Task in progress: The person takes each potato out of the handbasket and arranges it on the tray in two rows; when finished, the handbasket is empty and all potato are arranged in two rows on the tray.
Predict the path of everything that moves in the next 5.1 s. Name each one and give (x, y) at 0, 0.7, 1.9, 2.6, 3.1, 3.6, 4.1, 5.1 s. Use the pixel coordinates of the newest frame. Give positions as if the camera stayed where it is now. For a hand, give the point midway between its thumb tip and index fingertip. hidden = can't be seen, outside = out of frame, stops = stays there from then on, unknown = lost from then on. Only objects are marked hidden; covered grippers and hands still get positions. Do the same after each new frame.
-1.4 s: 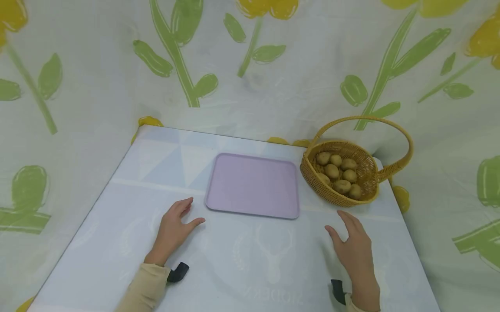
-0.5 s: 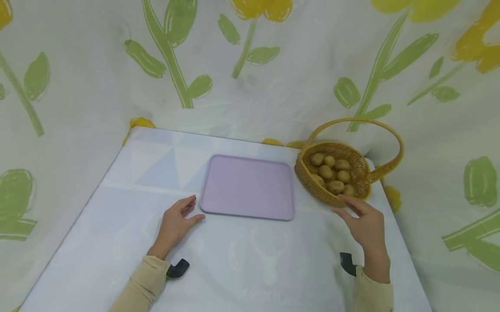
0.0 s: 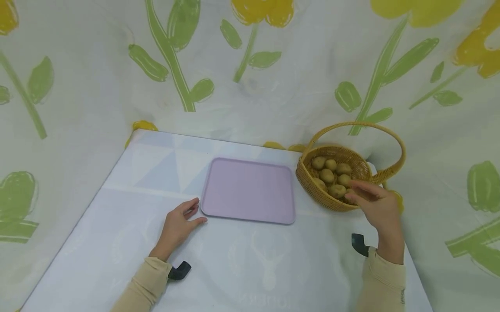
right hand: (349, 190) (354, 175) (346, 163) (334, 167) (329, 173) (322, 176) (318, 181) (313, 185)

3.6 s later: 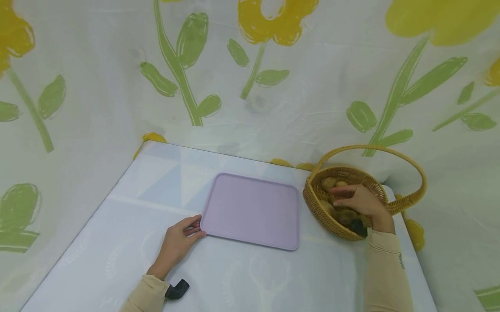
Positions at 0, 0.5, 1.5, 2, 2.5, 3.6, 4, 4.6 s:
pale yellow potato: (327, 207) (327, 207) (327, 207) (326, 206) (327, 205) (331, 191) (318, 186) (286, 179)
right hand: (331, 197) (326, 202) (321, 206) (322, 207) (324, 206) (331, 188) (320, 184) (290, 181)

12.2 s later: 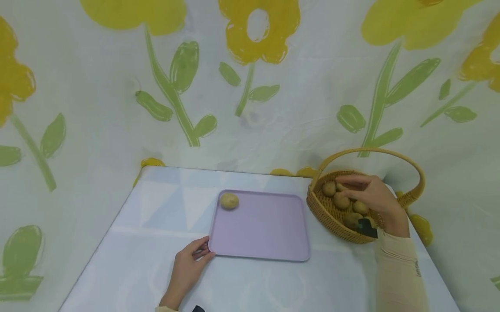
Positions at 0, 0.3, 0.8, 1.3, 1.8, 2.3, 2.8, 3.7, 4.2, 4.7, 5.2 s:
right hand: (339, 187) (341, 186) (344, 189) (342, 189) (341, 192) (342, 195) (341, 195) (339, 197) stops

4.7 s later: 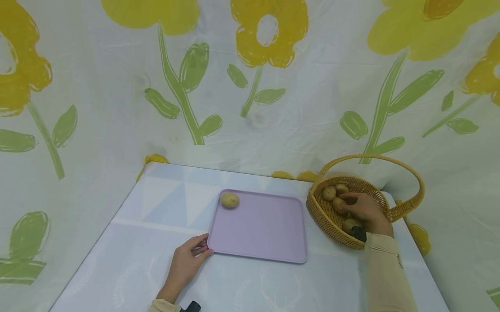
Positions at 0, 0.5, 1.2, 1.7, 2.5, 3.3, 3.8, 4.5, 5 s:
tan potato: (340, 205) (339, 205) (339, 200) (341, 195) (318, 190) (288, 187) (276, 189) (255, 195) (250, 197)
right hand: (338, 203) (337, 203) (338, 197) (339, 194) (317, 190) (288, 188) (274, 189) (251, 195) (247, 197)

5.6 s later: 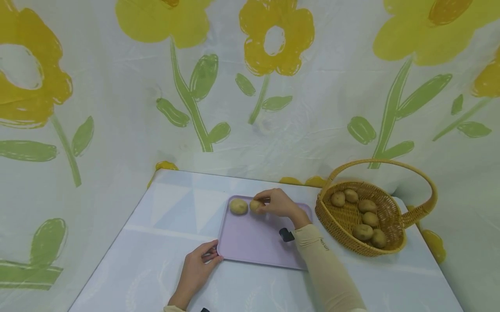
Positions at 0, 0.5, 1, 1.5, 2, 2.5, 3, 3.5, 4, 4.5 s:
right hand: (253, 206) (252, 208) (252, 209) (253, 205) (264, 199) (286, 194) (314, 194) (337, 196) (350, 201) (354, 208)

